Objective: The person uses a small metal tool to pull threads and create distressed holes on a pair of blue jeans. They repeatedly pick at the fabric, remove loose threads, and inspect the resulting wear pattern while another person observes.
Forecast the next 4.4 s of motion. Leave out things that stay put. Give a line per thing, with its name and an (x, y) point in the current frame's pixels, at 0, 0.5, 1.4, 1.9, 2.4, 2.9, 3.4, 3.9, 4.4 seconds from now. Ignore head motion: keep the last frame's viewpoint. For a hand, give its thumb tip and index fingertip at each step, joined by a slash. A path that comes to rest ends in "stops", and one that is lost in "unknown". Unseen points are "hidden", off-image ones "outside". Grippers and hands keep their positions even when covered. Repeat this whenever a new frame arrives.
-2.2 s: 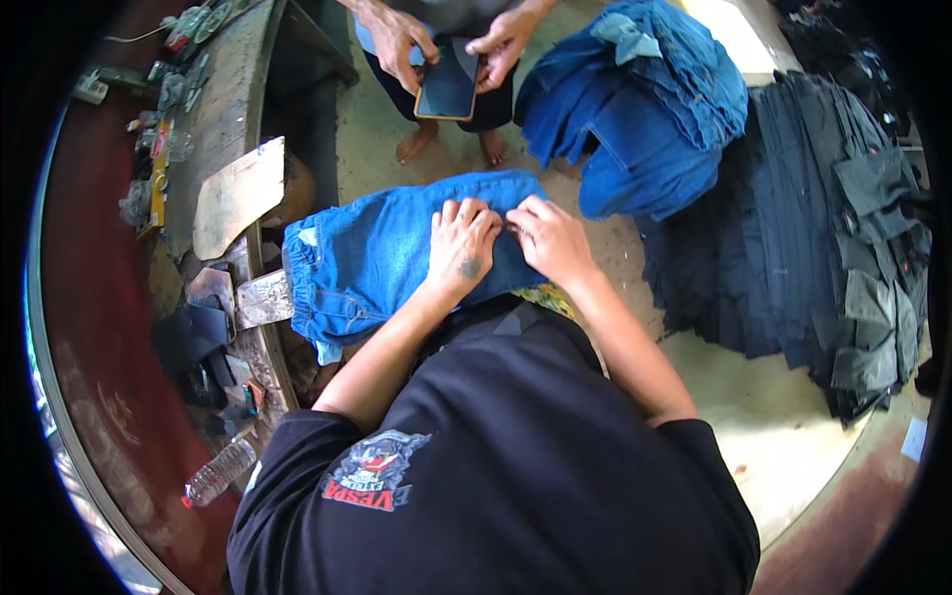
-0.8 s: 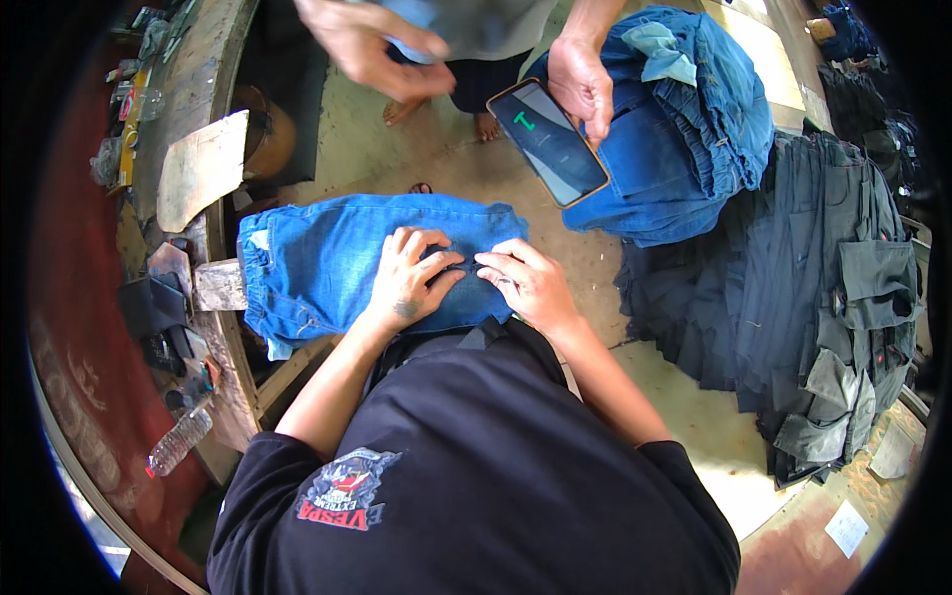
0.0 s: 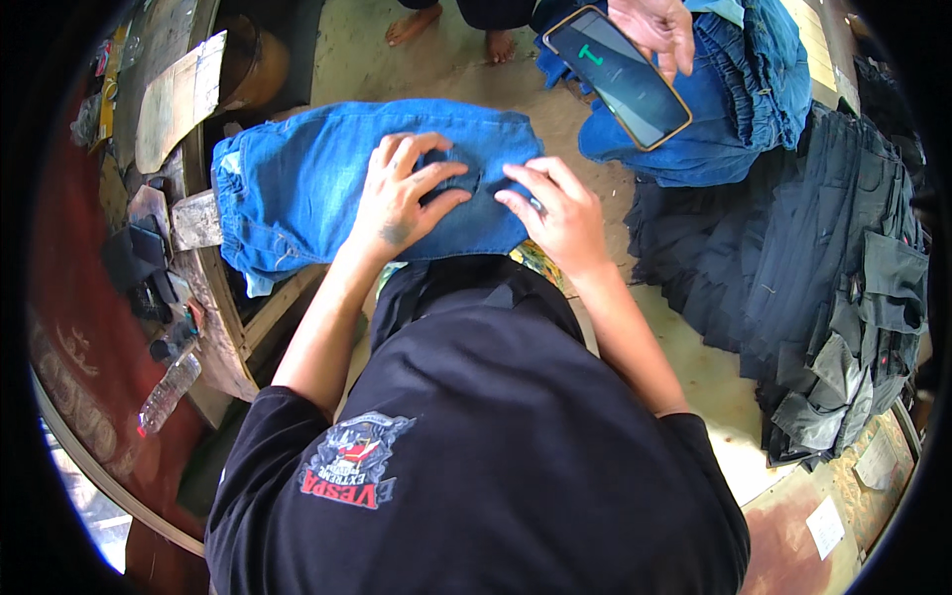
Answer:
small metal blade tool: (531, 201) (513, 182) (526, 197) (543, 195) (540, 188) (536, 187) (535, 193) (475, 185) (497, 183)
left hand: (463, 199)/(461, 165) (466, 191)/(470, 176) (488, 184)/(487, 189) (473, 192)/(478, 196) (480, 198)/(481, 203) (483, 203)/(486, 203) (482, 201)/(486, 204) (432, 173)/(432, 161) (410, 167)/(405, 154)
right hand: (500, 201)/(505, 170) (499, 189)/(503, 173) (502, 192)/(510, 179) (507, 189)/(516, 180) (489, 188)/(488, 193) (488, 187)/(489, 195) (490, 191)/(492, 197) (453, 183)/(457, 162) (472, 173)/(471, 168)

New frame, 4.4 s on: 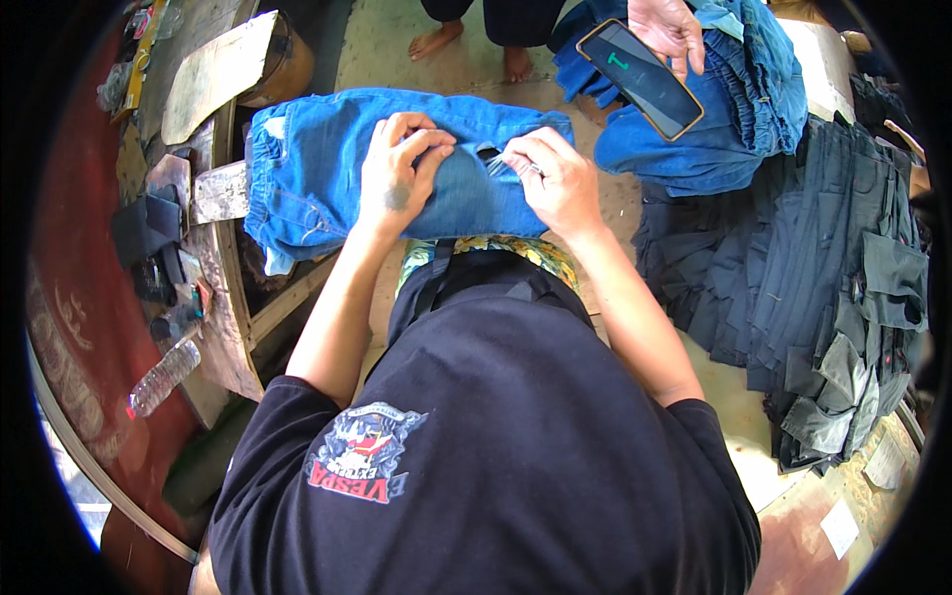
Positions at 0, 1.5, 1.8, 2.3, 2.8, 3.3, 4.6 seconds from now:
small metal blade tool: (533, 168) (559, 176) (549, 159) (542, 156) (554, 157) (545, 157) (546, 174)
left hand: (452, 148)/(449, 134) (488, 180)/(487, 176) (495, 170)/(489, 173) (493, 165)/(488, 175) (489, 166)/(484, 172) (497, 163)/(485, 171) (492, 177)/(489, 182)
right hand: (510, 157)/(509, 153) (515, 164)/(505, 170) (505, 153)/(502, 163) (501, 156)/(503, 167) (510, 153)/(510, 161) (504, 157)/(504, 168) (500, 176)/(500, 183)

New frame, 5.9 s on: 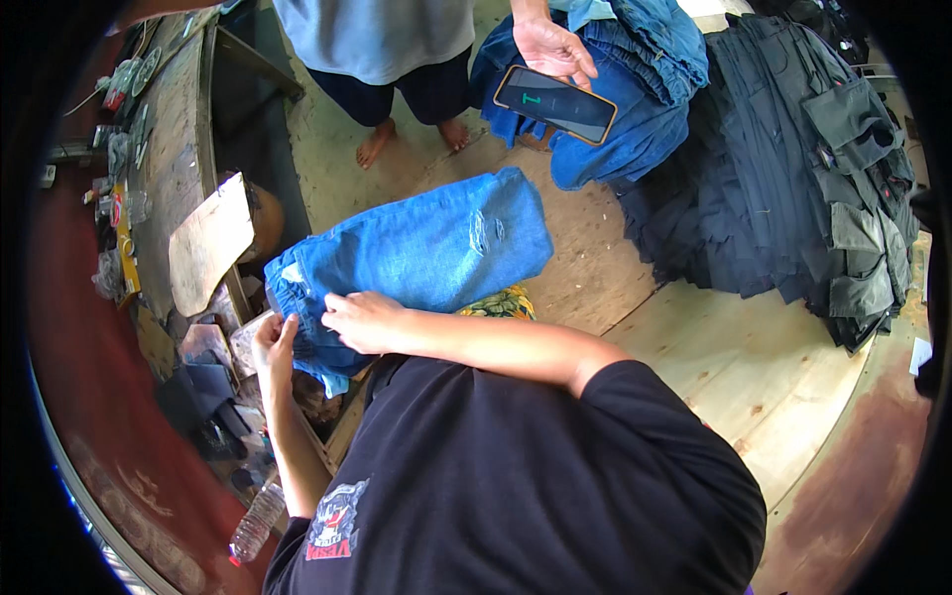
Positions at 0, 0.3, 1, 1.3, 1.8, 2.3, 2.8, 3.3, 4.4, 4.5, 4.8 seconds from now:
blue denim jeans: (411, 259) (410, 256) (391, 267) (403, 259) (402, 257) (404, 263) (414, 264) (408, 263) (399, 264) stops
small metal blade tool: hidden hidden hidden hidden hidden (551, 276) (566, 281) (592, 262) (416, 332) (411, 328) (402, 312)
left hand: (291, 316)/(291, 328) (267, 323)/(282, 312) (271, 286)/(312, 276) (272, 281)/(302, 261) (285, 283)/(275, 269) (342, 289)/(337, 262) (357, 298)/(349, 261) (353, 301)/(345, 266) (344, 297)/(331, 266) stops
right hand: (337, 339)/(331, 325) (315, 340)/(304, 311) (400, 318)/(375, 268) (404, 317)/(376, 271) (404, 314)/(378, 272) (557, 238)/(544, 249) (577, 236)/(571, 246) (582, 264)/(590, 247) (420, 336)/(408, 272) (416, 332)/(406, 267) (404, 322)/(401, 253)

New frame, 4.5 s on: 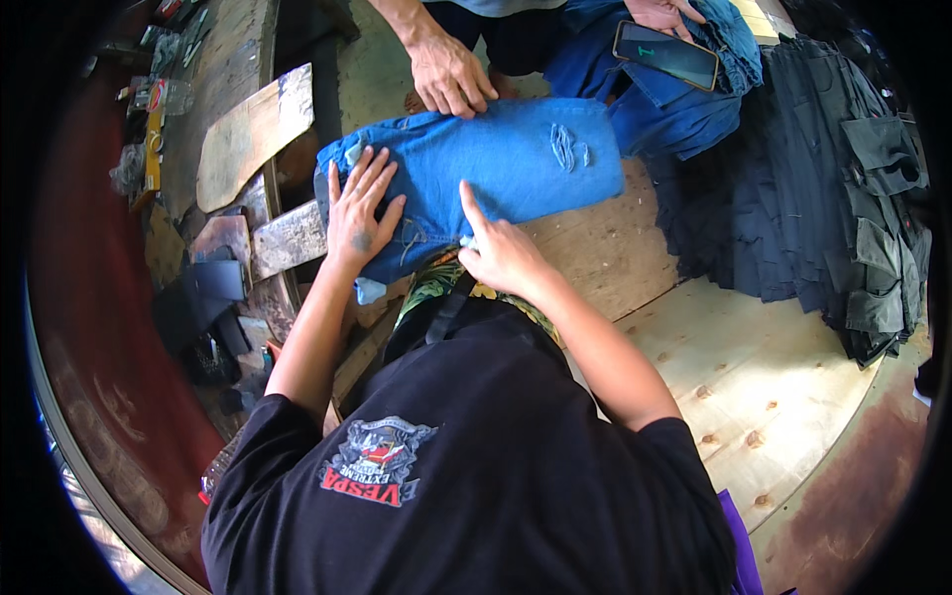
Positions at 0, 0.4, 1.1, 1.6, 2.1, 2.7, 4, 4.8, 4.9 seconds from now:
blue denim jeans: (464, 176) (460, 171) (478, 160) (476, 167) (478, 172) (465, 177) (454, 177) stops
small metal blade tool: (467, 242) (461, 223) (445, 223) (447, 230) (456, 229) (469, 229) (480, 182) (468, 175) (469, 183)
left hand: (399, 199)/(392, 164) (400, 195)/(393, 162) (377, 150)/(372, 145) (398, 145)/(393, 138) (406, 135)/(404, 128) (412, 133)/(424, 116) (460, 131)/(451, 124) stops
right hand: (470, 249)/(474, 178) (461, 234)/(472, 162) (453, 238)/(456, 166) (456, 245)/(459, 170) (461, 241)/(460, 166) (467, 239)/(465, 166) (471, 184)/(475, 171) (457, 169)/(459, 162) (459, 177)/(462, 170)

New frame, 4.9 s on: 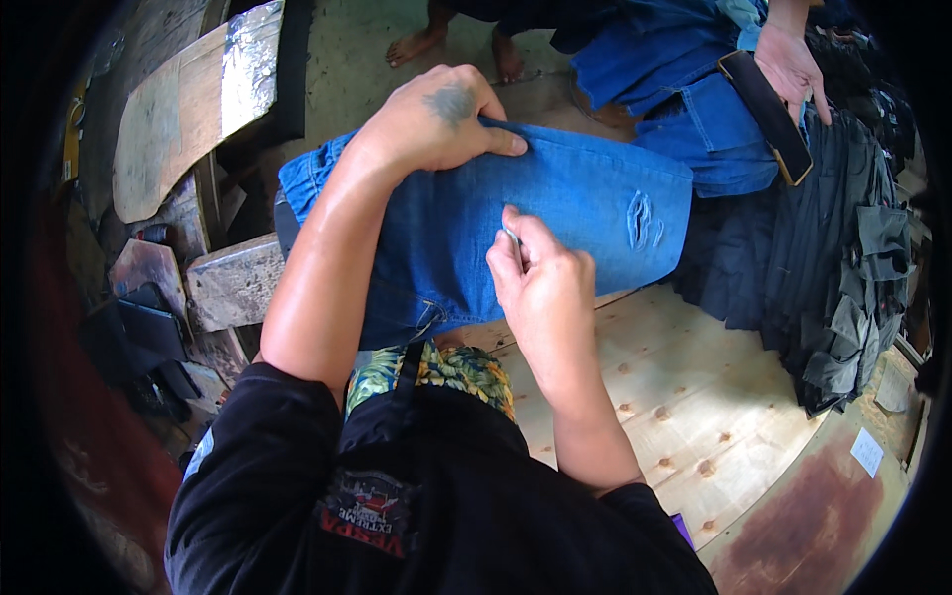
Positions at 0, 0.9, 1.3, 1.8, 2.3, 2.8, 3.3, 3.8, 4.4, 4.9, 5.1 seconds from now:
small metal blade tool: (515, 245) (521, 216) (518, 239) (516, 281) (522, 212) (516, 282) (522, 213) (520, 265) (525, 220) (525, 238) (524, 265)
right hand: (503, 234)/(505, 219) (504, 206)/(509, 189) (505, 227)/(507, 211) (509, 264)/(512, 246) (511, 202)/(511, 186) (509, 263)/(512, 246) (513, 199)/(516, 181) (512, 250)/(515, 232) (517, 208)/(520, 189) (515, 225)/(520, 208) (513, 248)/(519, 230)

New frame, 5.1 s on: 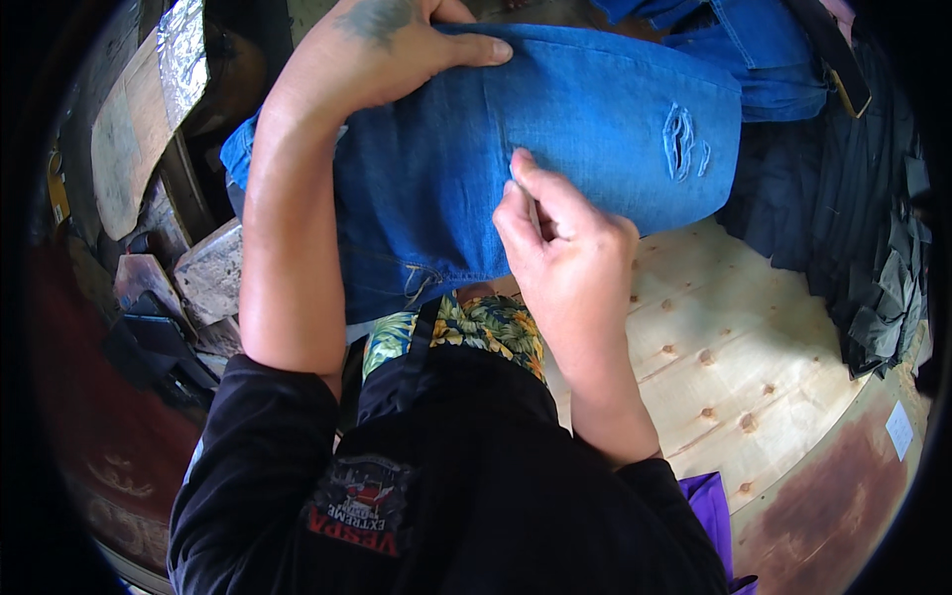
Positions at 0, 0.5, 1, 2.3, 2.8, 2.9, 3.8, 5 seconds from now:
blue denim jeans: (479, 149) (483, 156) (481, 160) (496, 175) (491, 173) (492, 176) (493, 170) (491, 160)
small metal blade tool: (530, 207) (582, 169) hidden hidden (583, 172) (596, 167) (577, 160) hidden
left hand: (503, 56)/(459, 59) (497, 51)/(460, 41) (453, 152)/(450, 132) (484, 179)/(483, 171) (477, 169)/(483, 176) (465, 165)/(478, 174) (498, 187)/(450, 163) (332, 220)/(284, 175)
right hand: (514, 186)/(519, 163) (556, 184)/(577, 135) (495, 149)/(494, 131) (562, 164)/(568, 134) (509, 165)/(508, 175) (520, 163)/(519, 172) (503, 162)/(505, 174) (650, 132)/(633, 120)

